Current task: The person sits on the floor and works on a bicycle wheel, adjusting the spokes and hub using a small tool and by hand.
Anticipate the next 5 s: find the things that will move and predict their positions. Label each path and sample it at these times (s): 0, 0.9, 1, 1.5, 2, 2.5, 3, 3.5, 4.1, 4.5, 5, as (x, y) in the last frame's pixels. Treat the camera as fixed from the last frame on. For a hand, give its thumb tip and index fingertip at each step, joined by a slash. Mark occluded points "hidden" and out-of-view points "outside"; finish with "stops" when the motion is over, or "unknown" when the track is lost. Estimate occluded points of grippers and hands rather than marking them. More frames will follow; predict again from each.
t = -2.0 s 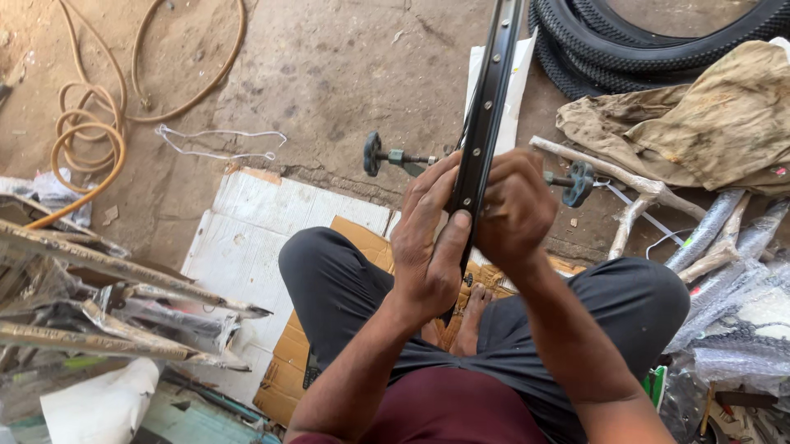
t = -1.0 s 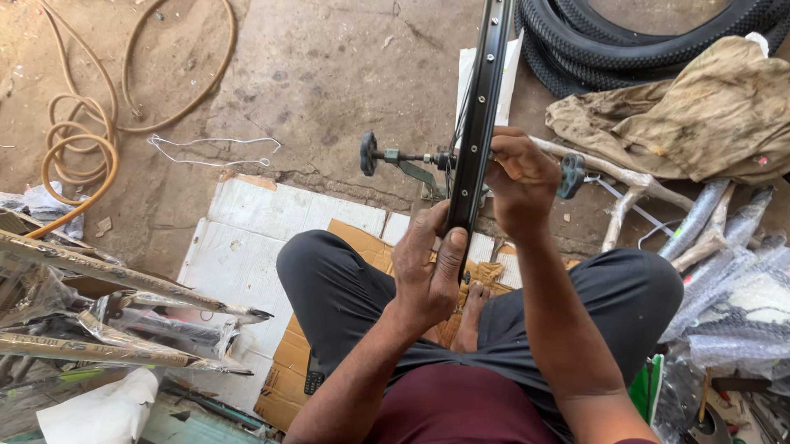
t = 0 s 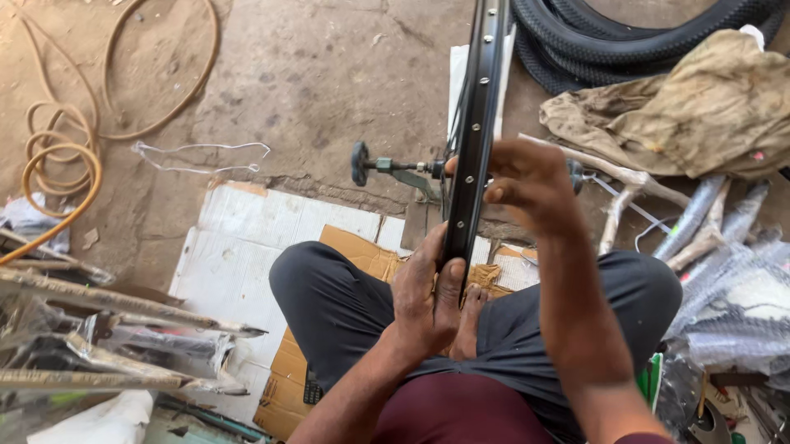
small round metal spoke wrench: hidden hidden hidden hidden hidden hidden hidden hidden (494, 129) (476, 153) (456, 183)
left hand: (459, 259)/(448, 221) (463, 248)/(455, 209) (464, 226)/(456, 190) (457, 248)/(448, 213) (457, 232)/(451, 199) (464, 237)/(454, 205) (461, 243)/(448, 208) (466, 246)/(448, 213) (457, 224)/(448, 188) (459, 253)/(452, 223) (464, 282)/(451, 256)
right hand: (491, 195)/(466, 167) (462, 179)/(483, 133) (483, 160)/(487, 133) (479, 189)/(482, 184) (480, 166)/(463, 143) (442, 177)/(470, 184) (427, 176)/(443, 156) (437, 187)/(473, 171) (482, 133)/(486, 124) (513, 158)/(467, 146) (440, 186)/(473, 182)

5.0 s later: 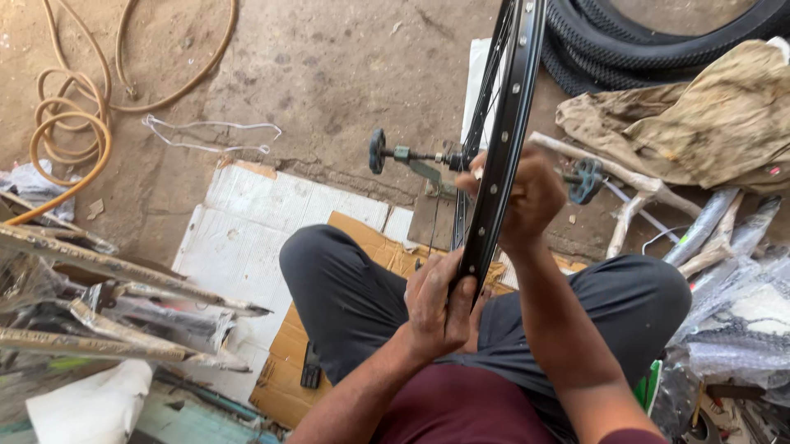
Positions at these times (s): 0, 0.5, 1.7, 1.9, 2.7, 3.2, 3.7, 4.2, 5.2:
black bicycle wheel: (497, 142) (501, 143) (496, 137) (495, 139) (476, 159) (462, 187) stops
small round metal spoke wrench: (478, 174) (535, 162) hidden hidden (512, 200) (498, 216) (486, 212) stops
left hand: (480, 274)/(469, 246) (478, 258)/(477, 247) (486, 216)/(487, 173) (487, 217)/(483, 176) (520, 77)/(500, 9) (415, 251)/(437, 268) (411, 261)/(415, 268) (423, 287)/(423, 293) (436, 322)/(442, 312)
right hand: (462, 176)/(495, 174) (522, 176)/(532, 162) (466, 219)/(481, 210) (496, 238)/(494, 214) (530, 210)/(532, 197) (497, 213)/(496, 202) (471, 208)/(479, 206) (472, 205)/(481, 211) (471, 207)/(478, 214)

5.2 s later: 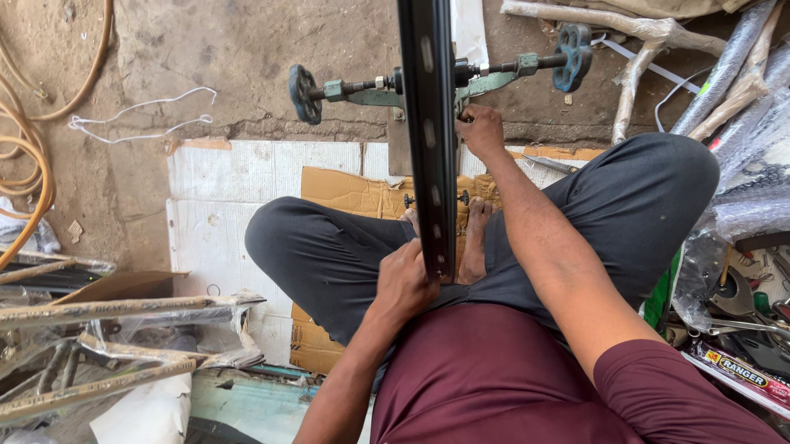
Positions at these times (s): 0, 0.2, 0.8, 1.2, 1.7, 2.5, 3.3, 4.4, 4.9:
black bicycle wheel: (430, 105) (425, 105) (425, 107) (417, 109) (418, 110) (416, 113) (417, 109) (401, 151) (398, 153)
small round metal spoke wrench: (464, 116) (463, 117) (464, 117) (463, 118) (463, 117) (463, 118) (464, 118) (444, 207) (440, 211)
left hand: (435, 264)/(437, 253) (427, 304)/(415, 263) (445, 279)/(424, 254) (442, 274)/(435, 265) (427, 238)/(422, 224) (417, 235)/(421, 234) (434, 278)/(434, 272) (435, 177)/(427, 157) (435, 215)/(434, 208)
right hand: (450, 119)/(460, 125) (446, 120)/(458, 120) (444, 122)/(460, 123) (444, 120)/(459, 121) (442, 121)/(460, 122) (440, 114)/(457, 106) (440, 121)/(458, 123) (447, 206)/(445, 195) (446, 221)/(442, 212)

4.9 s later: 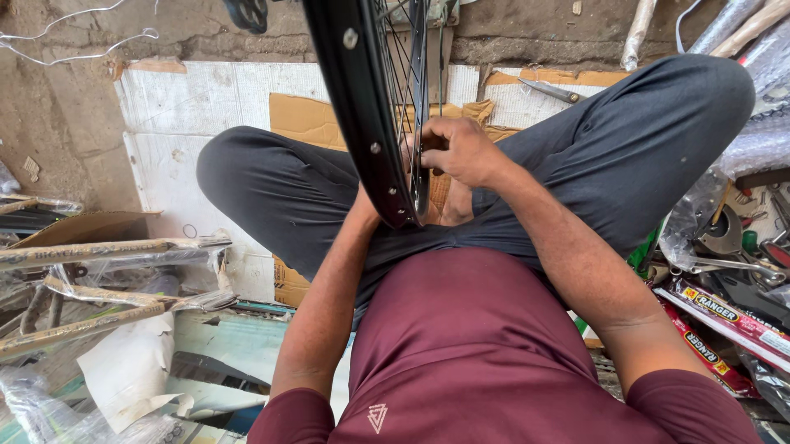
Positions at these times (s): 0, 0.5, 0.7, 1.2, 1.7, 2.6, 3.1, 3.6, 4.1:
black bicycle wheel: (373, 76) outside outside outside outside outside (394, 69) (400, 51) outside
small round metal spoke wrench: (420, 146) (407, 174) (399, 191) (413, 150) (422, 142) (436, 130) hidden hidden hidden
left hand: (414, 151)/(414, 143) (434, 165)/(423, 162) (390, 181)/(398, 186) (431, 157)/(414, 146) (441, 159)/(415, 163) (411, 89)/(415, 93) (413, 139)/(414, 142) (424, 156)/(417, 150) (415, 170)/(416, 178)
right hand: (426, 158)/(422, 147) (424, 123)/(422, 119) (424, 126)/(412, 125) (431, 119)/(432, 128) (449, 167)/(444, 155) (437, 128)/(432, 107) (420, 151)/(426, 141) (436, 152)/(426, 146) (432, 124)/(428, 125)

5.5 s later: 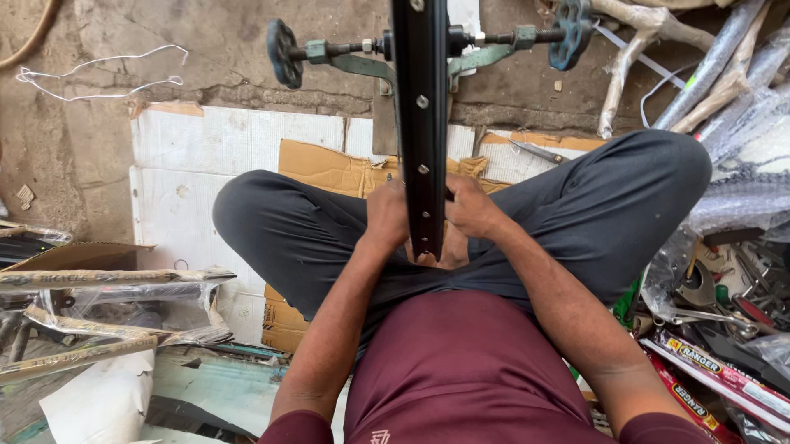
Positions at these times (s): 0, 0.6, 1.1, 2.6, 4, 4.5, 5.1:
black bicycle wheel: (422, 92) (404, 121) (408, 95) (412, 46) (410, 42) (417, 37) (402, 84)
small round metal spoke wrench: hidden hidden hidden hidden hidden (444, 160) (475, 139)
left hand: (425, 193)/(413, 160) (428, 175)/(425, 171) (424, 198)/(421, 194) (439, 220)/(425, 205) (407, 182)/(407, 169) outside (385, 135)/(381, 150)
right hand: (431, 199)/(427, 189) (429, 186)/(426, 175) (435, 198)/(432, 194) (416, 189)/(421, 181) (432, 196)/(425, 183) (450, 166)/(442, 153) (483, 137)/(484, 112)

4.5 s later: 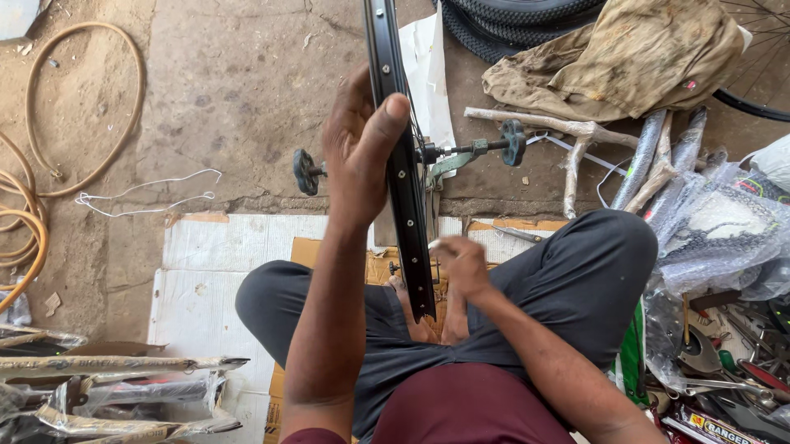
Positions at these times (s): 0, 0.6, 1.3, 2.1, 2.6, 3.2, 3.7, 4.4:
black bicycle wheel: (402, 150) (395, 184) (395, 184) (395, 184) (395, 184) (395, 184) (396, 178) (395, 176)
small round metal spoke wrench: (436, 244) (460, 225) (458, 233) (453, 238) (452, 282) (446, 295) (436, 303) (439, 293)
left hand: (399, 104)/(389, 58) (384, 227)/(381, 239) (383, 184)/(387, 190) (387, 184)/(394, 193) (383, 178)/(398, 183) (382, 180)/(397, 186) (386, 179)/(399, 183) (388, 179)/(402, 179)
right hand: (442, 249)/(434, 239) (467, 223)/(466, 204) (462, 233)/(459, 218) (459, 237)/(455, 223) (454, 279)/(448, 263) (443, 323)/(441, 310) (428, 346)/(437, 323) (420, 327)/(436, 306)

